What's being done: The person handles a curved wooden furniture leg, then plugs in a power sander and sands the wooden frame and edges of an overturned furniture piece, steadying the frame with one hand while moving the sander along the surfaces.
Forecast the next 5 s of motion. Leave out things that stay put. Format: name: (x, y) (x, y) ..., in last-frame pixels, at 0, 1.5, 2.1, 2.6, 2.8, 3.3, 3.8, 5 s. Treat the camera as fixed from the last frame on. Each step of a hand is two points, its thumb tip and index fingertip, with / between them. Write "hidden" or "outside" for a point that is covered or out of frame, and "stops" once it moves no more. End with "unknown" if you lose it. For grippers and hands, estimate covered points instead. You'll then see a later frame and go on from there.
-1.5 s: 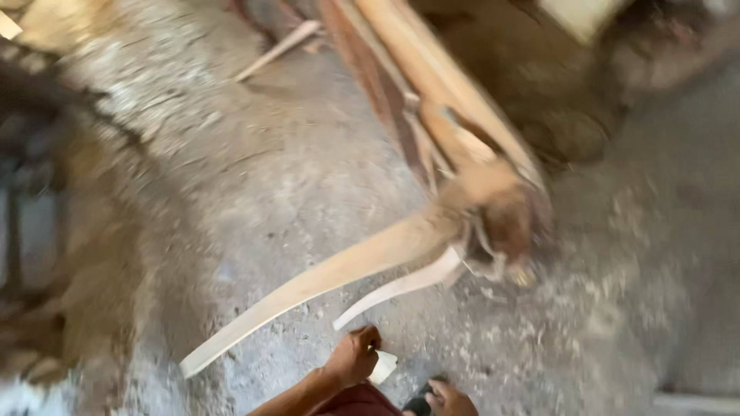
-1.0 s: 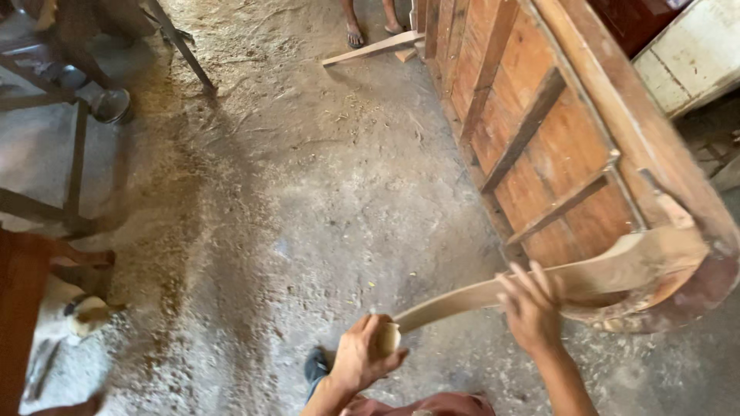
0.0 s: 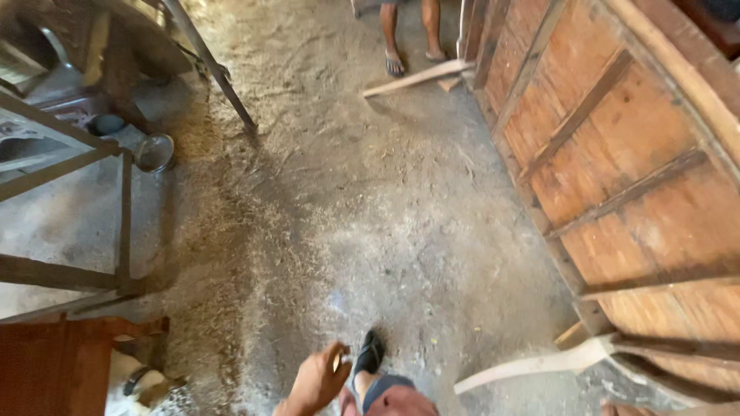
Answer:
folded piece of sandpaper: (336, 362) (434, 163) (561, 157) (593, 179) (610, 192) (432, 190) (238, 125) hidden
metal scraper blade with dark handle: outside outside outside (724, 276) (690, 267) (411, 250) (227, 171) hidden
left hand: (348, 361)/(345, 353) (443, 154)/(447, 153) (560, 139)/(563, 136) (717, 198)/(719, 195) (671, 213)/(675, 212) (434, 222)/(433, 228) (286, 192)/(281, 196) (1, 238)/(9, 248)
right hand: (400, 384)/(407, 391) (437, 322)/(441, 324) (600, 244)/(626, 249) (708, 202)/(722, 210) (721, 219)/(725, 237) (426, 175)/(422, 189) (222, 121)/(217, 130) outside

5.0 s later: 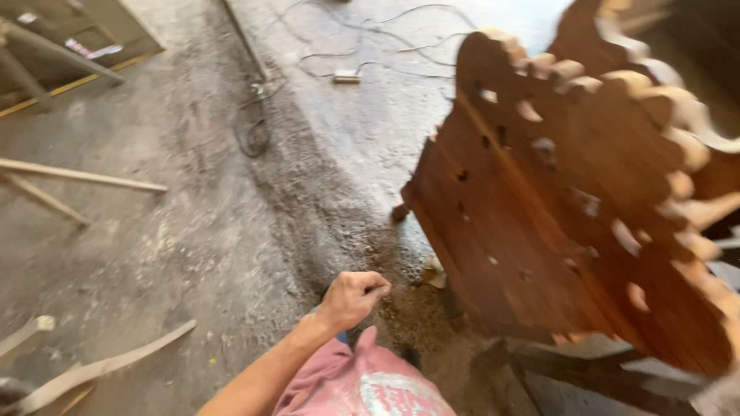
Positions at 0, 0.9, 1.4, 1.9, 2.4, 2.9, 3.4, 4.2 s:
yellow power sander: hidden hidden hidden hidden (681, 33) (681, 33) (673, 84) outside
left hand: (389, 290)/(388, 284) (304, 141)/(303, 133) (332, 81)/(328, 76) (355, 26)/(351, 28) (447, 13)/(448, 16) (610, 30)/(616, 30) (635, 98)/(661, 111) (636, 15)/(637, 21)
right hand: (627, 318)/(653, 321) (317, 97)/(320, 92) (364, 69)/(367, 72) (375, 35)/(379, 38) (519, 5)/(526, 9) (588, 36)/(595, 42) (608, 39)/(610, 51) (630, 37)/(632, 47)

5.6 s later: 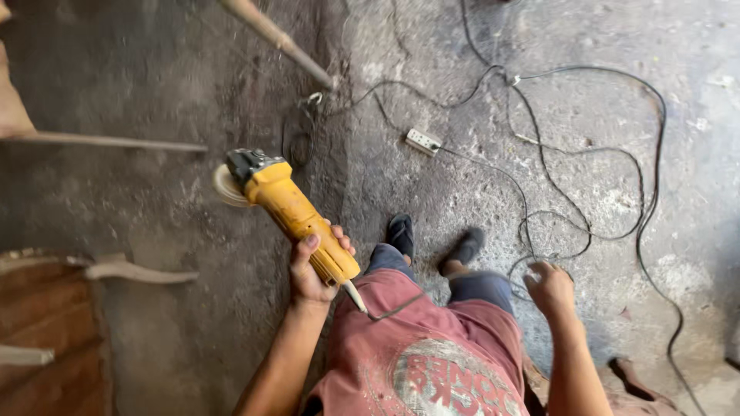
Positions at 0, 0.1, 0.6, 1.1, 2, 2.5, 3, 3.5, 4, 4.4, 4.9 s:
yellow power sander: (291, 215) (294, 219) (340, 247) (368, 257) (219, 317) outside outside outside outside outside outside
white power strip: (423, 142) (423, 142) (423, 142) (435, 150) (386, 164) (220, 219) (162, 267) (159, 334) (151, 327) (181, 315) (167, 329)
left hand: (314, 240)/(326, 223) (315, 242)/(326, 229) (356, 252)/(360, 247) (379, 259)/(386, 258) (270, 319)/(279, 305) outside outside outside outside outside outside
right hand: (522, 274)/(528, 263) (498, 247)/(506, 238) (436, 157)/(447, 143) (450, 156)/(451, 152) (395, 161)/(404, 157) (220, 207)/(227, 209) (140, 264)/(150, 264) (138, 331)/(147, 330) (156, 333)/(159, 335) (184, 320)/(187, 318) (126, 409)/(127, 403)

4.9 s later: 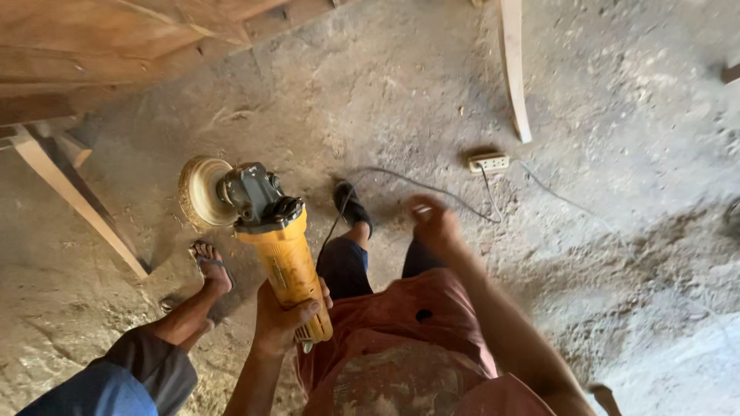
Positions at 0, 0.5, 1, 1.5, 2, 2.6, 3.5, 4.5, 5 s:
yellow power sander: (281, 257) (350, 215) (362, 222) (358, 257) (279, 263) (27, 265) outside outside outside
white power strip: (488, 163) (488, 163) (494, 165) (480, 179) hidden hidden hidden hidden hidden
left hand: (317, 303)/(315, 276) (369, 253)/(369, 235) (382, 251)/(381, 241) (387, 303)/(375, 272) (309, 349)/(293, 292) (96, 325)/(96, 279) (6, 249)/outside outside outside
right hand: (417, 214)/(417, 204) (482, 179)/(498, 179) (485, 169)/(494, 168) (390, 257)/(382, 230) (278, 305)/(267, 245) (25, 305)/(17, 280) outside outside outside

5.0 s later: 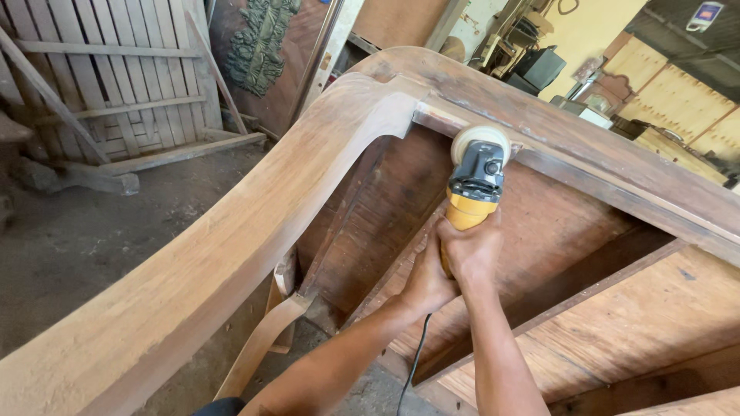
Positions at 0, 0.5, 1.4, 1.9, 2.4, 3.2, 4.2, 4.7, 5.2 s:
yellow power sander: (471, 202) (469, 202) (446, 175) (455, 184) (450, 185) (442, 180) (492, 216) (459, 208) (460, 198)
left hand: (483, 278)/(454, 221) (486, 274)/(455, 219) (462, 252)/(418, 195) (463, 258)/(422, 195) (471, 250)/(432, 201) (459, 249)/(418, 199) (486, 282)/(461, 223) (417, 278)/(416, 210) (421, 275)/(427, 196)
right hand: (450, 220)/(481, 207) (447, 216)/(471, 206) (415, 193)/(454, 184) (421, 197)/(456, 184) (421, 201)/(460, 193) (412, 199)/(452, 189) (464, 226)/(495, 217) (437, 218)/(454, 206) (438, 208)/(450, 192)

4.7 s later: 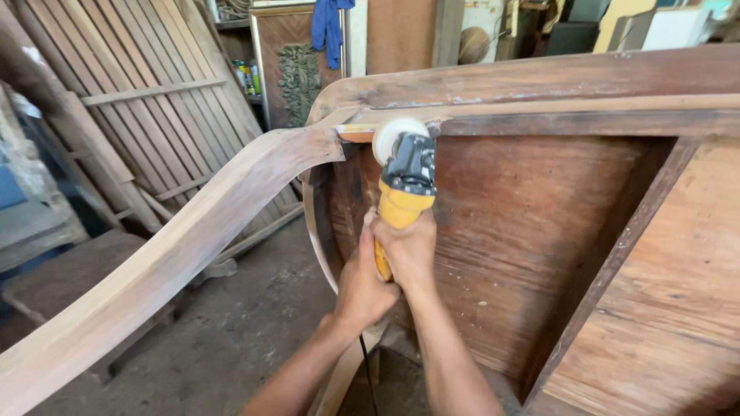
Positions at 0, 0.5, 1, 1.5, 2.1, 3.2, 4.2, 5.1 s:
yellow power sander: (404, 199) (391, 190) (392, 194) (388, 203) (416, 303) hidden hidden (466, 401)
left hand: (397, 277)/(366, 215) (388, 273)/(354, 200) (391, 272)/(357, 201) (389, 275)/(354, 208) (432, 376)/(384, 316) (385, 252)/(377, 239) (389, 262)/(369, 245) outside
right hand: (374, 216)/(392, 199) (364, 207)/(377, 188) (365, 209)/(375, 192) (359, 217)/(369, 201) (391, 322)/(396, 314) (332, 225)/(342, 218) (343, 229)/(354, 226) outside/(443, 410)

